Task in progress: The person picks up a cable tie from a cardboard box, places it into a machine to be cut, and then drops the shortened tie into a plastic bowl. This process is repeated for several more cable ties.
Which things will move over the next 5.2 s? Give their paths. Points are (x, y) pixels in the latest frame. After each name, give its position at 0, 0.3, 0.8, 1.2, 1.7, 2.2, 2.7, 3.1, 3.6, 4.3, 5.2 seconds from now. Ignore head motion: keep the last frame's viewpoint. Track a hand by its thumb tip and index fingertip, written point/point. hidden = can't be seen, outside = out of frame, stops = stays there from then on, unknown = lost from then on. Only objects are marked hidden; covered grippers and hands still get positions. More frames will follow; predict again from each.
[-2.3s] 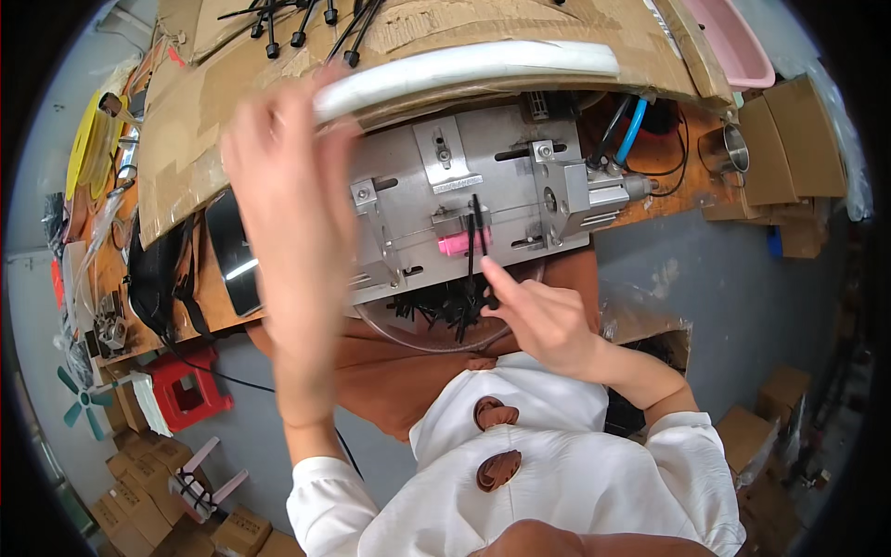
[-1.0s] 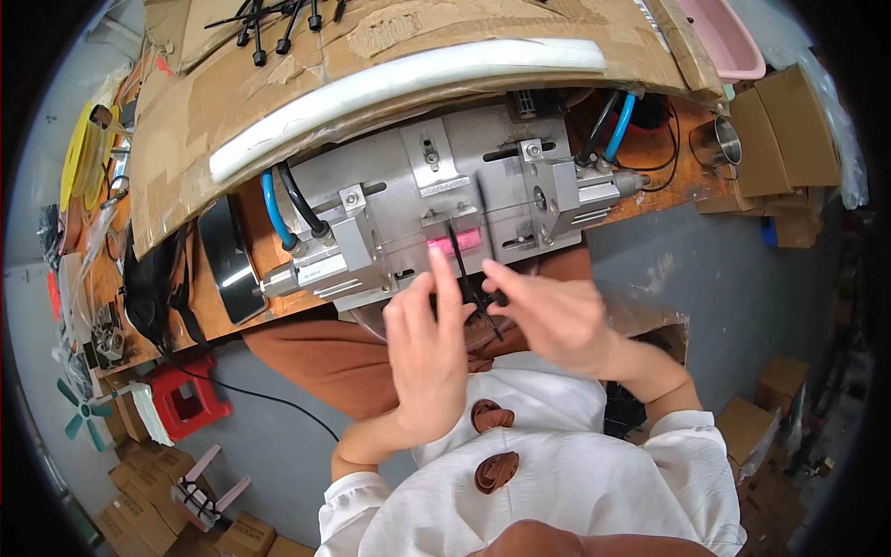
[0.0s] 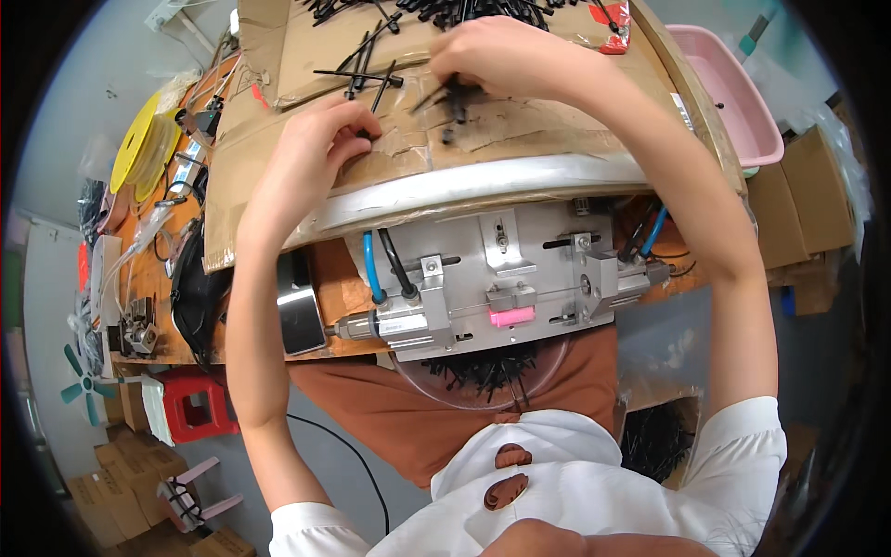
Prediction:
black cable tie: (379, 95) (399, 67) (498, 303) (506, 297) (514, 318) (514, 318) (514, 318) hidden hidden hidden hidden
black cable tie: (436, 92) (515, 32) (603, 73) (688, 135) (559, 124) (630, 85) (686, 156) (690, 207) (510, 312) (521, 320) hidden
black cable tie: (358, 75) (358, 75) (358, 75) (358, 75) (408, 145) (389, 155) (473, 304) (502, 298) (522, 381) hidden hidden
black cable tie: hidden (484, 150) (484, 150) (484, 150) (484, 150) (484, 150) (484, 150) (484, 150) (484, 150) (473, 154) (516, 336)
black cable tie: hidden (540, 138) (540, 138) (540, 138) (540, 138) (540, 138) (540, 138) (540, 138) (540, 138) hidden (523, 312)
left hand: (364, 146)/(370, 131) (389, 81)/(404, 75) (490, 376)/(501, 322) (504, 359)/(514, 309) (426, 163)/(416, 138) (405, 173)/(401, 161) (476, 370)/(487, 325) (500, 363)/(510, 312) (477, 388)/(485, 337) (440, 234)/(470, 182) (488, 386)/(489, 335)
right hand: (470, 73)/(442, 72) (511, 64)/(501, 62) (600, 112)/(578, 87) (681, 121)/(677, 106) (573, 111)/(567, 100) (598, 96)/(611, 45) (698, 169)/(680, 139) (669, 264)/(674, 229) (520, 362)/(514, 321) (559, 118)/(551, 99) (523, 367)/(530, 322)

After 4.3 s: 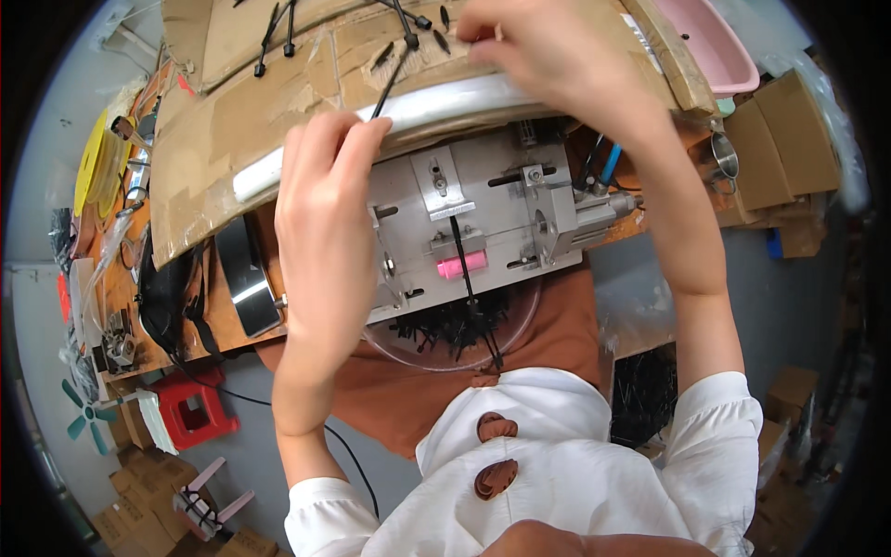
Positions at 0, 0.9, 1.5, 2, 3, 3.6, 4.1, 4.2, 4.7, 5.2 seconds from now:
black cable tie: (387, 91) (472, 285) hidden hidden hidden hidden hidden hidden hidden hidden
black cable tie: (267, 39) (267, 39) (252, 47) (325, 102) hidden hidden hidden hidden hidden hidden
black cable tie: (291, 25) (291, 25) (291, 25) (291, 25) (291, 25) (291, 25) (291, 25) (296, 35) (333, 106) (336, 135)
black cable tie: hidden hidden hidden (390, 29) (372, 44) (462, 248) (474, 270) hidden hidden hidden
black cable tie: hidden hidden hidden (409, 14) (409, 14) (477, 137) (519, 239) (478, 260) (458, 247) (458, 247)
left hand: (365, 182)/(387, 121) (450, 342)/(438, 286) (264, 67)/(269, 34) (357, 219)/(337, 132) (354, 68)/(361, 32) (470, 326)/(470, 268) (360, 124)/(362, 79) (287, 42)/(281, 9) (340, 121)/(322, 98) (375, 225)/(378, 190)
right hand: (486, 42)/(476, 26) (486, 319)/(483, 268) (446, 54)/(425, 41) outside (482, 318)/(464, 271) outside (518, 301)/(508, 259) (492, 320)/(482, 277) (481, 275)/(465, 225) outside

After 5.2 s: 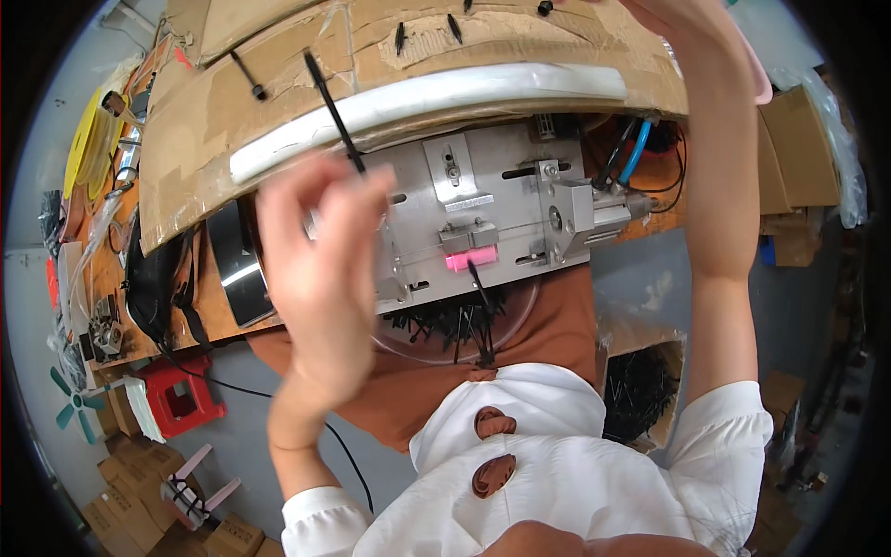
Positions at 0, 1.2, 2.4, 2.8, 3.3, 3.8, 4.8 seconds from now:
black cable tie: (248, 74) (166, 122) (462, 236) (475, 289) hidden hidden hidden
left hand: (377, 217)/(383, 180) (148, 174)/(149, 143) (483, 302)/(473, 251) (454, 322)/(445, 264) (393, 302)/(380, 251) (431, 326)/(427, 283) (468, 340)/(468, 330)
right hand: outside (475, 313)/(464, 260) (591, 253)/(591, 222) (561, 10)/outside (459, 33)/(433, 20) (442, 65)/(388, 58) outside

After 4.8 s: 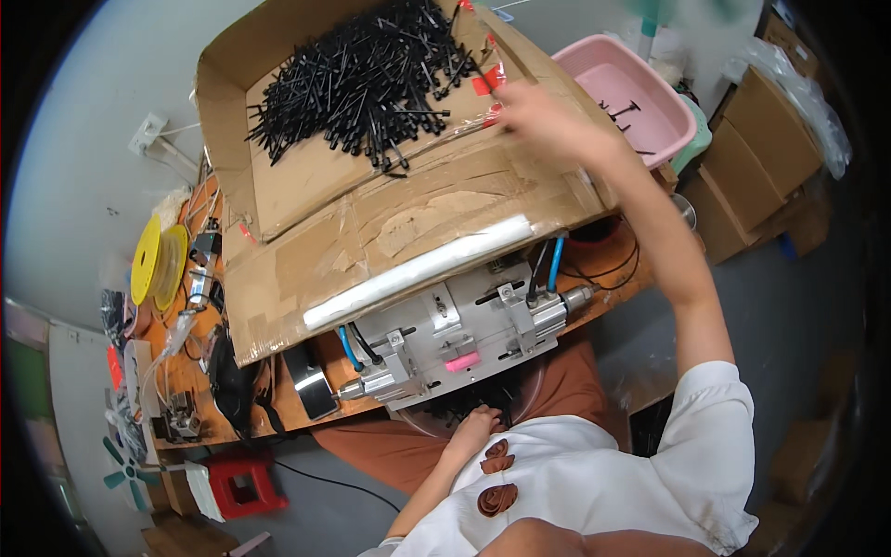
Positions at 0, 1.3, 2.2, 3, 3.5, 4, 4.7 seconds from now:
black cable tie: hidden (387, 202) (425, 236) (367, 288) (462, 341) hidden hidden
black cable tie: hidden hidden hidden hidden (509, 215) (492, 347) (462, 375)
black cable tie: hidden hidden hidden (394, 244) (394, 244) (394, 244) (435, 353)
left hand: (497, 422)/(497, 413) (504, 435)/(517, 415) (428, 249)/(406, 241) (385, 343)/(363, 300) (470, 396)/(464, 356) (464, 346)/(447, 296) (456, 404)/(451, 368)
right hand: (515, 130)/(508, 120) (386, 168)/(375, 168) (412, 188)/(411, 168) (441, 201)/(431, 192) (507, 198)/(492, 182) (505, 385)/(492, 346) (468, 266)/(463, 231)

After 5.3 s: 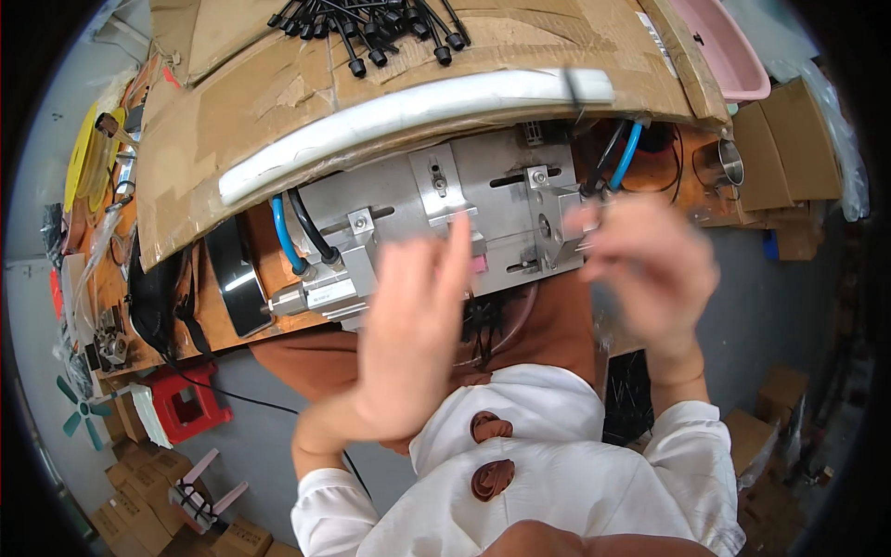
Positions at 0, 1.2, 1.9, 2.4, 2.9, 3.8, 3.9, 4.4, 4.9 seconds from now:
black cable tie: hidden hidden (464, 256) (465, 289) hidden hidden hidden hidden hidden
black cable tie: hidden hidden hidden hidden (284, 69) (466, 237) (460, 241) hidden hidden
black cable tie: hidden hidden hidden hidden hidden (670, 14) (644, 56) (463, 259) hidden
black cable tie: hidden hidden hidden hidden hidden (282, 101) (282, 101) (265, 114) (461, 247)
left hand: (452, 276)/(465, 203) (466, 328)/(472, 274) (432, 347)/(427, 286) (413, 43)/(406, 1) (293, 77)/(291, 58) (478, 313)/(470, 255) (475, 316)/(467, 257) (246, 161)/(250, 134) (471, 324)/(469, 266)
right hand: (582, 254)/(587, 217) outside (478, 321)/(469, 268) (505, 237)/(491, 199) (425, 11)/outside (657, 28)/(644, 11) (620, 145)/(625, 115) (477, 316)/(465, 266) outside

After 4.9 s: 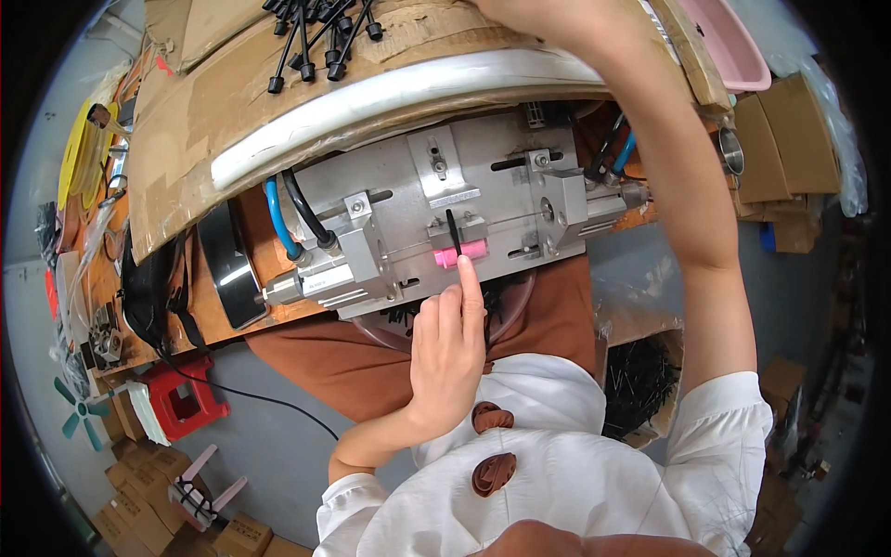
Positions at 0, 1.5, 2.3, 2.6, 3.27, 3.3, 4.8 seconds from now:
black cable tie: (351, 40) (384, 43) (461, 257) hidden hidden hidden hidden
black cable tie: hidden hidden (566, 139) (462, 246) hidden hidden hidden
black cable tie: hidden hidden (305, 51) (329, 48) (441, 234) (445, 235) hidden
left hand: (468, 315)/(465, 258) (366, 140)/(379, 80) (398, 215)/(417, 147) (335, 21)/outside (456, 315)/(455, 252) (460, 314)/(458, 253) (460, 321)/(466, 256)
right hand: outside (496, 292)/(473, 245) (571, 245)/(574, 210) (482, 307)/(467, 264) outside outside outside

